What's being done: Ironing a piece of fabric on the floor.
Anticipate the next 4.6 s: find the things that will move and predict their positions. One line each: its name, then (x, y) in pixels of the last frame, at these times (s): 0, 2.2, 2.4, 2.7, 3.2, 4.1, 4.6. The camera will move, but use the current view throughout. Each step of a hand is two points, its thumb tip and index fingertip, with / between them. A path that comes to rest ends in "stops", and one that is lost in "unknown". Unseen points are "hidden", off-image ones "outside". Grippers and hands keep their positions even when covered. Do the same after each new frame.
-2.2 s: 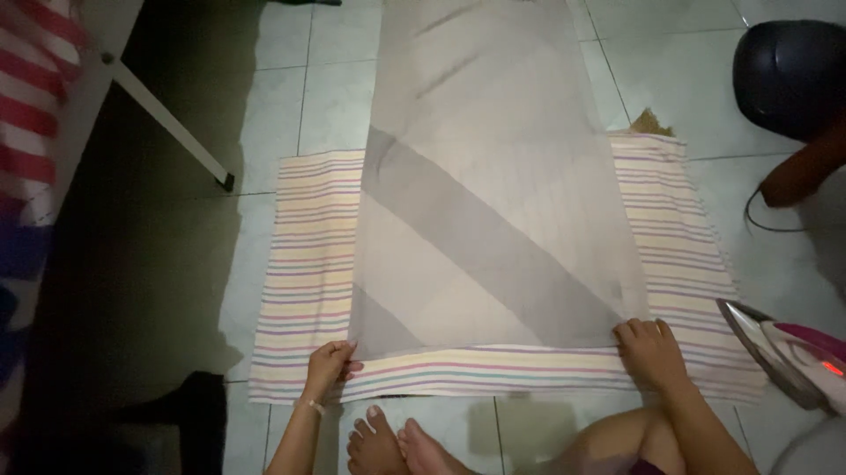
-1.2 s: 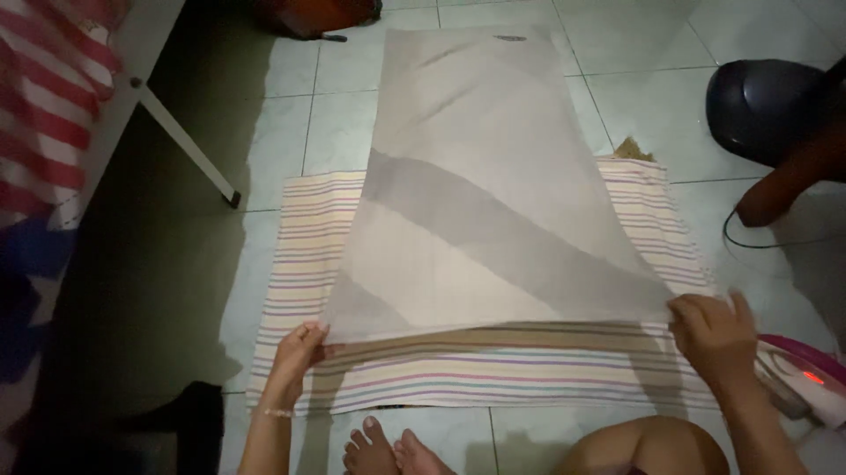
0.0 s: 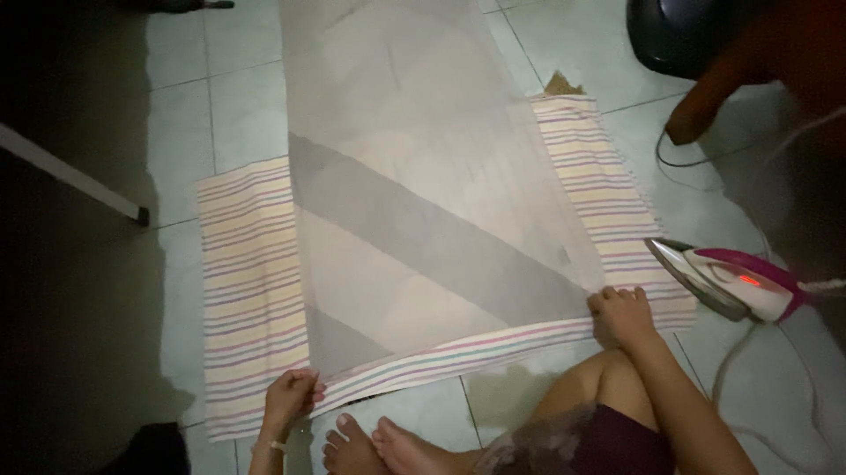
pink and white iron: (730, 280) hidden hidden (594, 240) (383, 310) (336, 310) (336, 299)
left hand: (313, 373)/(315, 376) (303, 344)/(262, 327) (304, 355)/(269, 336) (310, 351)/(292, 356) (318, 363)/(314, 382) (320, 369)/(320, 383) (318, 377)/(320, 387)

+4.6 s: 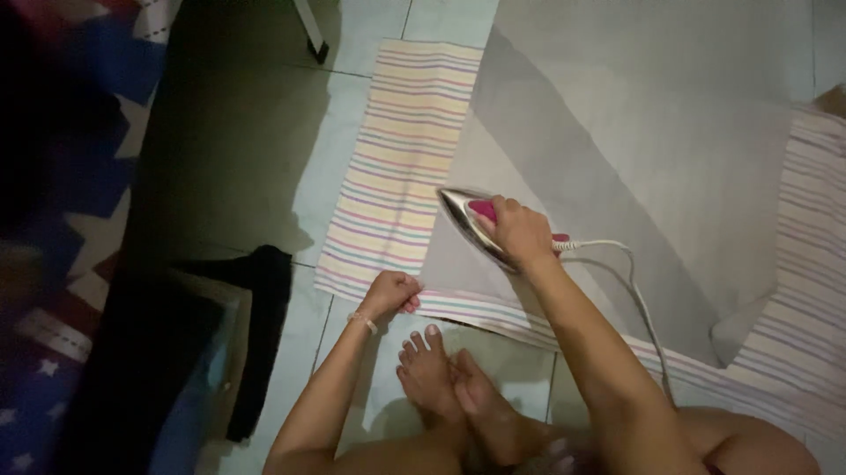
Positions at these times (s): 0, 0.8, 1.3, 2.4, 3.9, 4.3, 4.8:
grey patterned fabric: (634, 106) (621, 95) stops
pink and white iron: (497, 228) (538, 256) (768, 323) outside (512, 139) (493, 195) (553, 233)
left hand: (419, 286)/(417, 295) (460, 254)/(442, 221) (469, 261)/(449, 226) (459, 269)/(439, 236) (461, 272)/(444, 236) (424, 243)/(414, 222) (468, 234)/(445, 201)
right hand: (475, 221)/(494, 209) (511, 231)/(533, 228) (766, 289)/(788, 301) (823, 235)/outside (488, 147)/(506, 137) (470, 201)/(485, 186) (523, 231)/(546, 221)

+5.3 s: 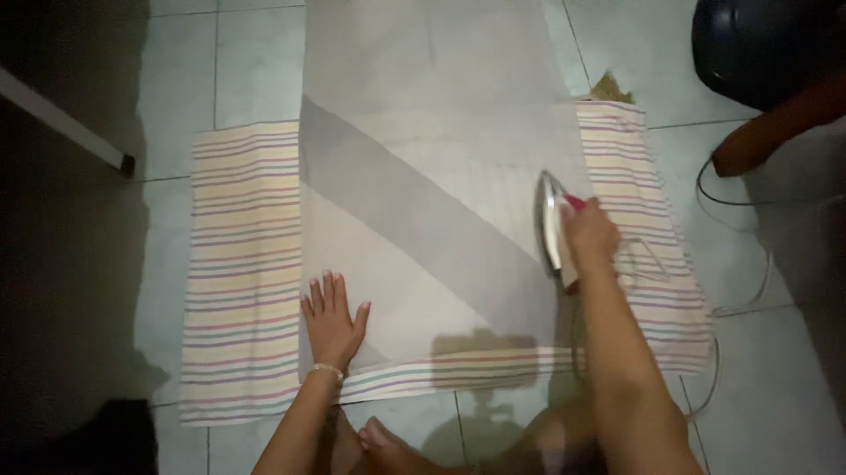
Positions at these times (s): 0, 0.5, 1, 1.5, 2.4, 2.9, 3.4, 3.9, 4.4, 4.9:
grey patterned fabric: (442, 125) (442, 125) (442, 125) (442, 125) (442, 125) (447, 116) (447, 115) (443, 119) (452, 119) (464, 153)
pink and white iron: (563, 227) (600, 301) (602, 247) (533, 235) (698, 248) (733, 265) stops
left hand: (367, 304)/(336, 274) (360, 304)/(332, 277) (357, 304)/(333, 279) (357, 304)/(332, 278) (346, 306)/(326, 283) (331, 318)/(309, 324) (329, 309)/(326, 314) (330, 314)/(327, 320) (291, 282)/(300, 281) (247, 360)/(261, 345)
right hand: (562, 207)/(588, 209) (578, 300)/(596, 281) (572, 245)/(602, 239) (498, 266)/(519, 244) (671, 232)/(705, 229) (533, 294)/(527, 287) (487, 295)/(466, 294) (603, 284)/(597, 280) (680, 243)/(677, 233) (770, 300)/(761, 297)

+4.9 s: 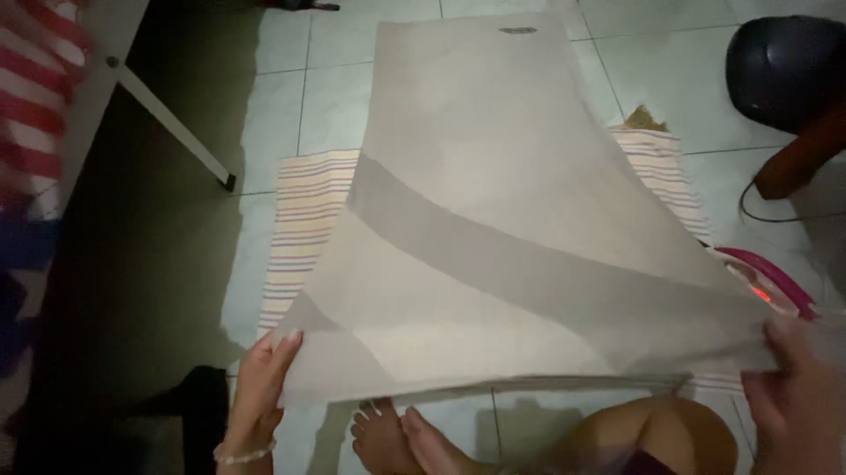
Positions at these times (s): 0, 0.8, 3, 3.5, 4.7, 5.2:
grey patterned fabric: (492, 178) (489, 205) (472, 199) stops
pink and white iron: (764, 284) (764, 284) (628, 208) (398, 287) (387, 209) (375, 237)
left hand: (294, 333)/(306, 325) (349, 400)/(337, 421) (349, 355)/(334, 353) (356, 342)/(345, 333) (353, 352)/(341, 341) (353, 317)/(329, 302)
right hand: (792, 324)/(784, 322) (680, 426)/(705, 436) (631, 220)/(641, 192) (396, 312)/(407, 284) (378, 209)/(400, 202) (372, 251)/(391, 237)

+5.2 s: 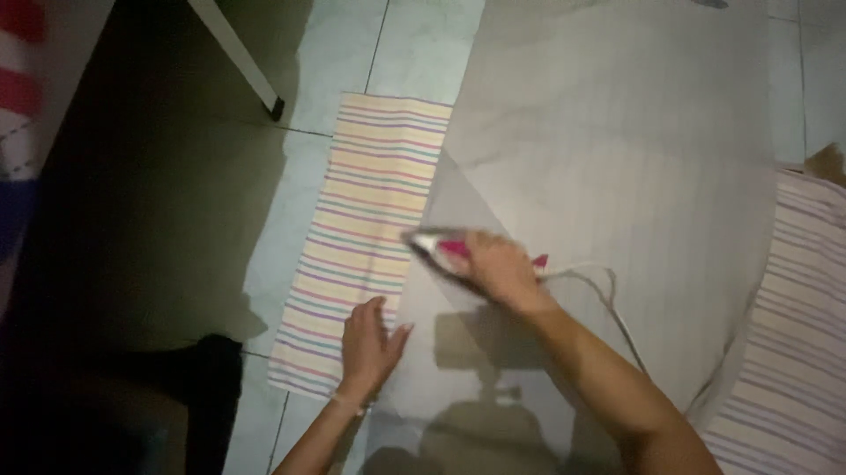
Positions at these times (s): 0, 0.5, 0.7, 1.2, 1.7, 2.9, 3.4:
pink and white iron: (471, 260) (516, 197) (603, 226) (731, 301) (568, 397) (649, 383) (831, 385)
left hand: (406, 327)/(381, 299) (446, 298)/(429, 258) (442, 297)/(427, 257) (437, 295)/(420, 256) (429, 295)/(412, 258) (427, 299)/(411, 263) (424, 298)/(408, 265)
right hand: (448, 257)/(474, 241) (505, 174)/(534, 174) (596, 197)/(626, 209) (746, 274)/(778, 297) (555, 411)/(563, 383) (641, 382)/(667, 376) (830, 356)/outside

